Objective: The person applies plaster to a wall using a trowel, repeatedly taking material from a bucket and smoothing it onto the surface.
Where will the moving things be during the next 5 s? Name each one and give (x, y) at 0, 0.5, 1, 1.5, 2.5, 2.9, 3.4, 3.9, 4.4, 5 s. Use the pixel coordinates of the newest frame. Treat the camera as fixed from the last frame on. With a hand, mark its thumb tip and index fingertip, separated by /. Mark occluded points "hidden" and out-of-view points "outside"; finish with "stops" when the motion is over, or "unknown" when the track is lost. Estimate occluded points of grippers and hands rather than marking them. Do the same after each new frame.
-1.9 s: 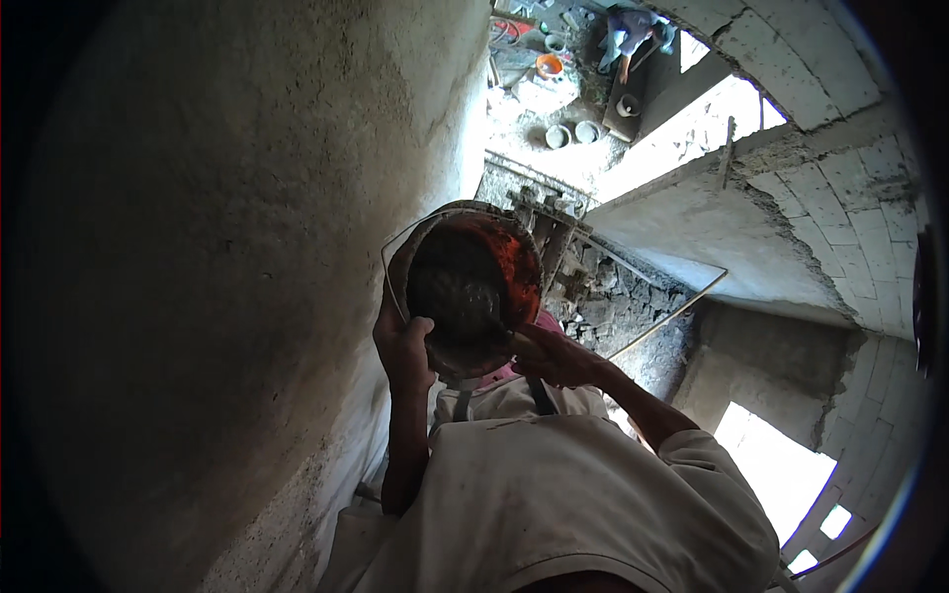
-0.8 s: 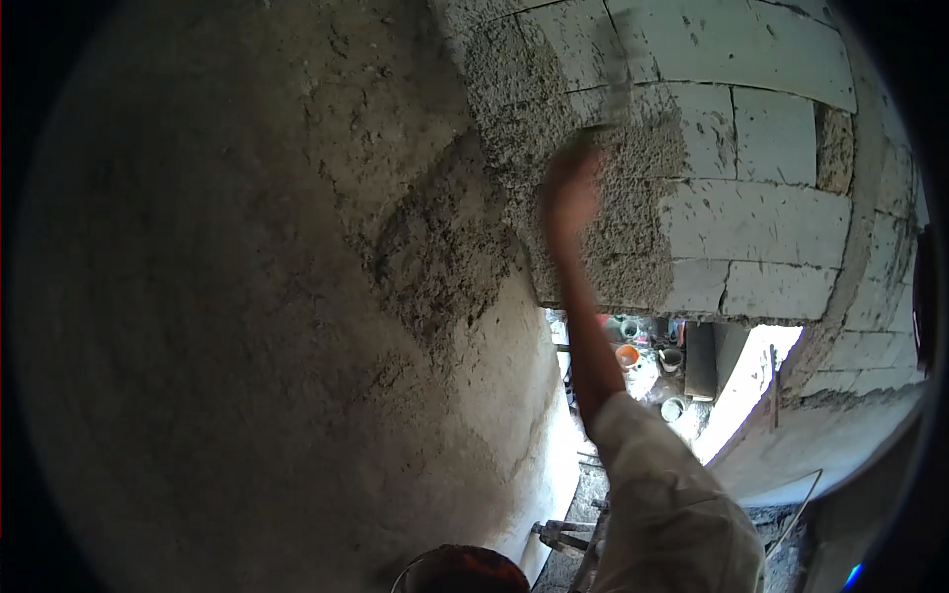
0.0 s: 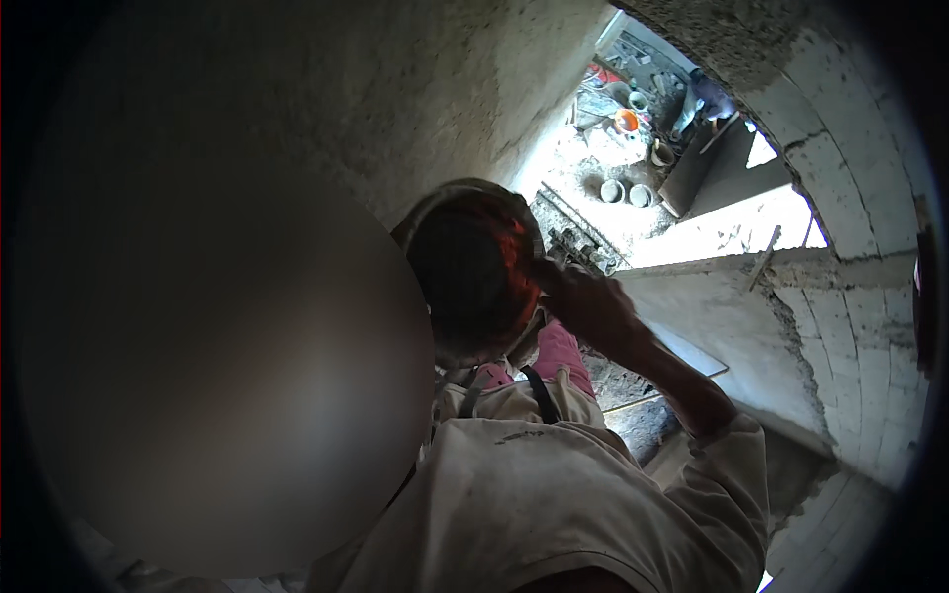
orange mortar-stained bucket with wire handle: (469, 271) (489, 273) (489, 275) (485, 232) (412, 332) (434, 299) (453, 290) (459, 277) (522, 276) (525, 258)
steel trowel with wooden handle: (482, 270) (521, 271) (480, 299) (629, 176) (240, 239) (452, 291) (457, 289) (473, 293) (532, 295) (525, 281)
left hand: (421, 306)/(403, 251) (449, 308)/(434, 247) (447, 312)/(430, 253) (436, 258)/(424, 222) (381, 364)/(350, 316) (401, 344)/(377, 283) (404, 334)/(382, 270) (407, 319)/(383, 258) (480, 312)/(468, 242) (481, 285)/(461, 235)
right hand: (548, 301)/(540, 271) (568, 323)/(564, 297) (527, 355)/(512, 343) (671, 274)/(636, 277) (403, 343)/(368, 291) (518, 320)/(510, 291) (514, 329)/(503, 295) (532, 332)/(526, 300) (583, 322)/(590, 336) (560, 328)/(548, 337)

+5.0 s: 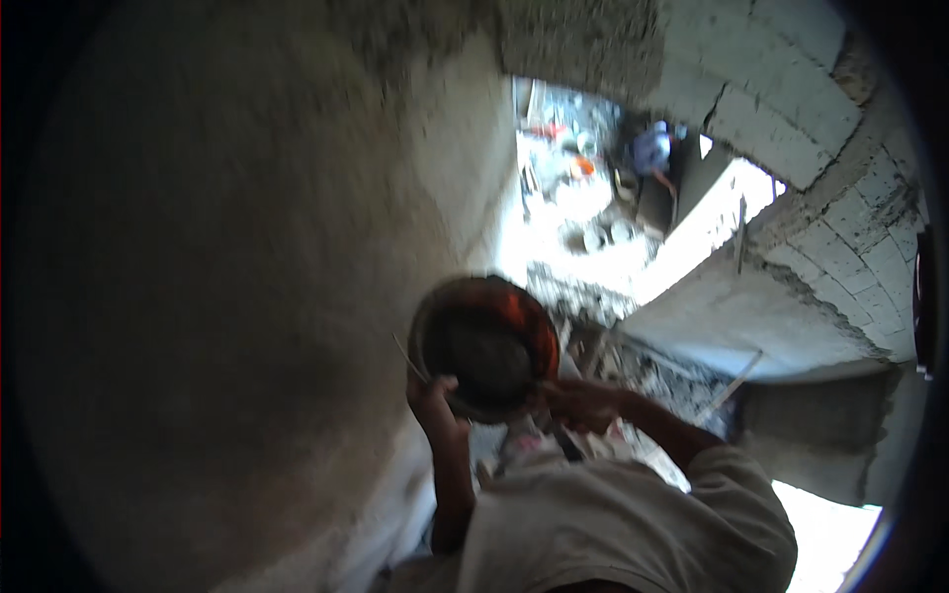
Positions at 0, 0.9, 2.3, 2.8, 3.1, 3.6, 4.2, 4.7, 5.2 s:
orange mortar-stained bucket with wire handle: (483, 348) (448, 342) (465, 355) (461, 288) (455, 318) (439, 348) (417, 365) (418, 353) (422, 359)
steel trowel with wooden handle: (495, 366) hidden (464, 380) (581, 119) hidden (58, 348) (446, 362) (444, 363) (440, 380)
left hand: (453, 383)/(426, 347) (431, 382)/(398, 362) (426, 385)/(409, 348) (419, 323)/(413, 297) (428, 360)/(408, 336) (410, 397)/(388, 377) (395, 412)/(367, 368) (384, 398)/(360, 355) (390, 403)/(363, 360)
right hand: (538, 393)/(534, 404) outside (499, 394)/(502, 413) (642, 206)/(616, 219) unknown

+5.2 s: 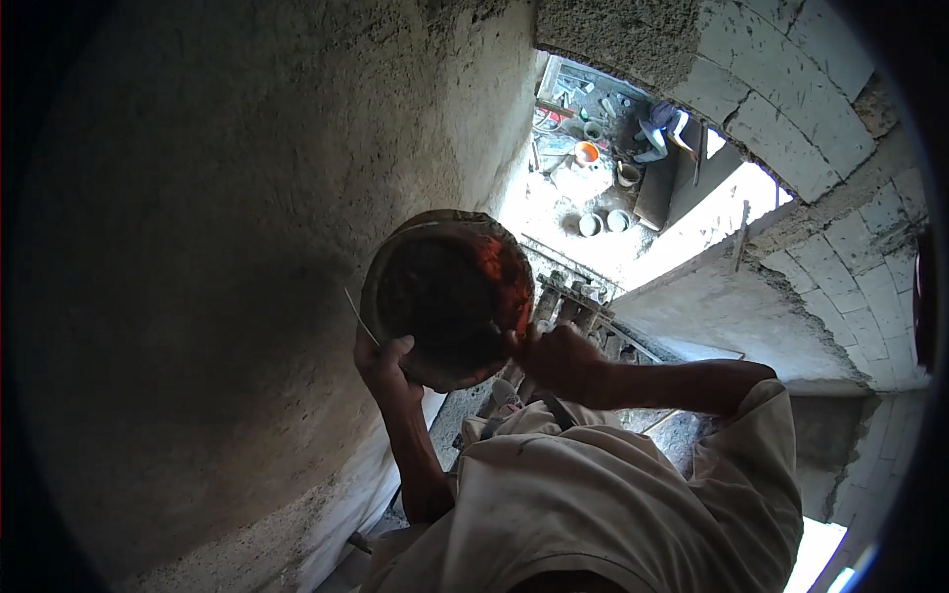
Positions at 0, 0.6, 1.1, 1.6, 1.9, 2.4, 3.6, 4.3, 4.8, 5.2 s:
orange mortar-stained bucket with wire handle: (448, 299) (470, 296) (481, 289) (490, 289) (489, 289) (501, 297) (483, 267) (459, 332) (433, 288) (442, 289)
steel trowel with wooden handle: (460, 326) (477, 293) (496, 292) (510, 305) (519, 270) (491, 327) hidden (435, 231) (458, 311) (466, 315)
left hand: (410, 343)/(383, 296) (451, 340)/(421, 294) (457, 331)/(428, 287) (461, 329)/(431, 284) (473, 335)/(443, 280) (468, 336)/(448, 288) (453, 304)/(427, 281) (421, 361)/(403, 327) (392, 334)/(368, 287) (403, 336)/(375, 289)
right hand: (535, 362)/(512, 334) (534, 308)/(529, 283) (554, 320)/(542, 288) (565, 329)/(552, 302) (556, 293)/(558, 295) (540, 348)/(522, 363) unknown

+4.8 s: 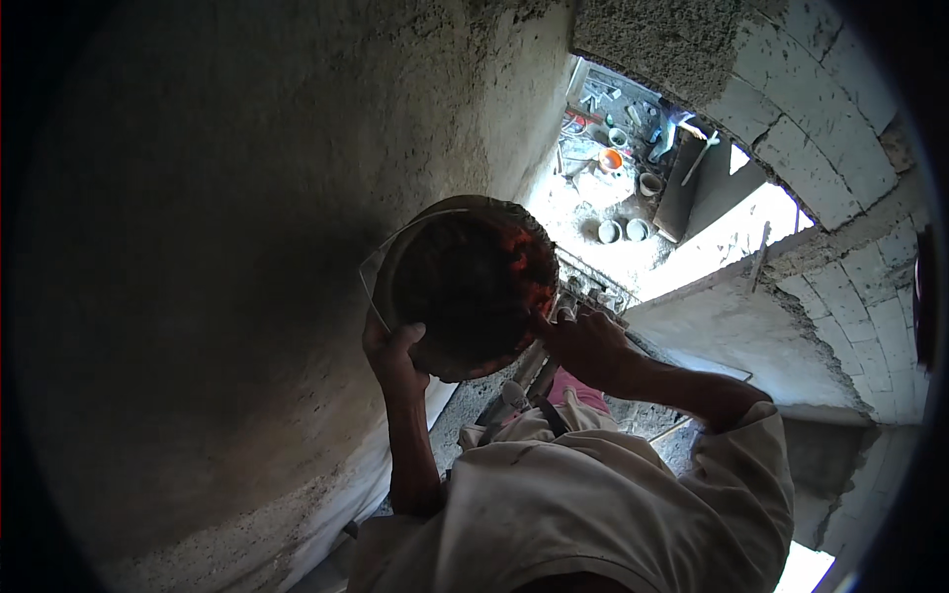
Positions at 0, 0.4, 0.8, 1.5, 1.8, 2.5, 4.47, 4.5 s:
orange mortar-stained bucket with wire handle: (466, 288) (475, 289) (477, 286) (485, 286) (494, 281) (546, 299) (454, 309) (472, 297)
steel trowel with wooden handle: (486, 311) (494, 316) (498, 308) (512, 275) (528, 244) (523, 334) (486, 291) (495, 277)
left hand: (421, 330)/(399, 280) (431, 333)/(406, 282) (432, 331)/(404, 279) (453, 334)/(421, 281) (475, 326)/(448, 278) (511, 328)/(502, 270) (424, 352)/(402, 316) (427, 346)/(402, 307)
right hand: (552, 339)/(535, 303) (562, 335)/(542, 303) (572, 334)/(551, 304) (562, 317)/(547, 277) (575, 292)/(567, 259) (568, 359)/(550, 370) (573, 327)/(552, 293) (579, 328)/(559, 293)

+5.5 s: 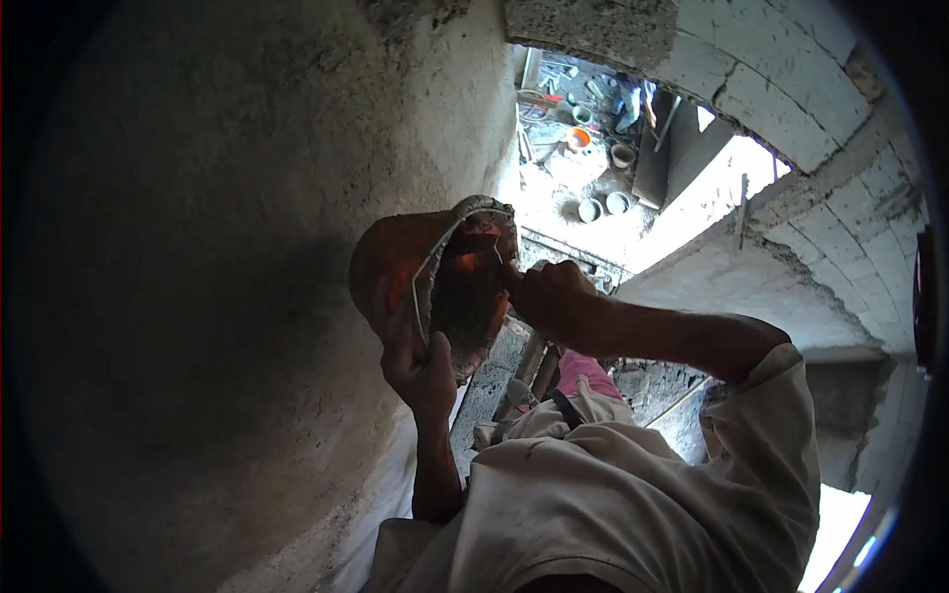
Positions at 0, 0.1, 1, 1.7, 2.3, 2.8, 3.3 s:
orange mortar-stained bucket with wire handle: (436, 285) (440, 286) (431, 298) (408, 385) (489, 317) (603, 142) (585, 171)
steel trowel with wooden handle: (472, 245) (484, 266) (755, 26) (214, 537) (692, 391) (659, 302) (621, 283)
left hand: (434, 336)/(400, 288) (440, 345)/(414, 292) (394, 344)/(383, 317) (394, 432)/(381, 416) (467, 325)/(463, 317) (510, 219)/(482, 209) (479, 450)/(467, 450)
right hand: (526, 308)/(511, 259) (522, 311)/(517, 283) (755, 166)/(706, 177) (328, 524)/(287, 506) (666, 425)/(671, 414) (649, 328)/(653, 333) (619, 315)/(628, 309)

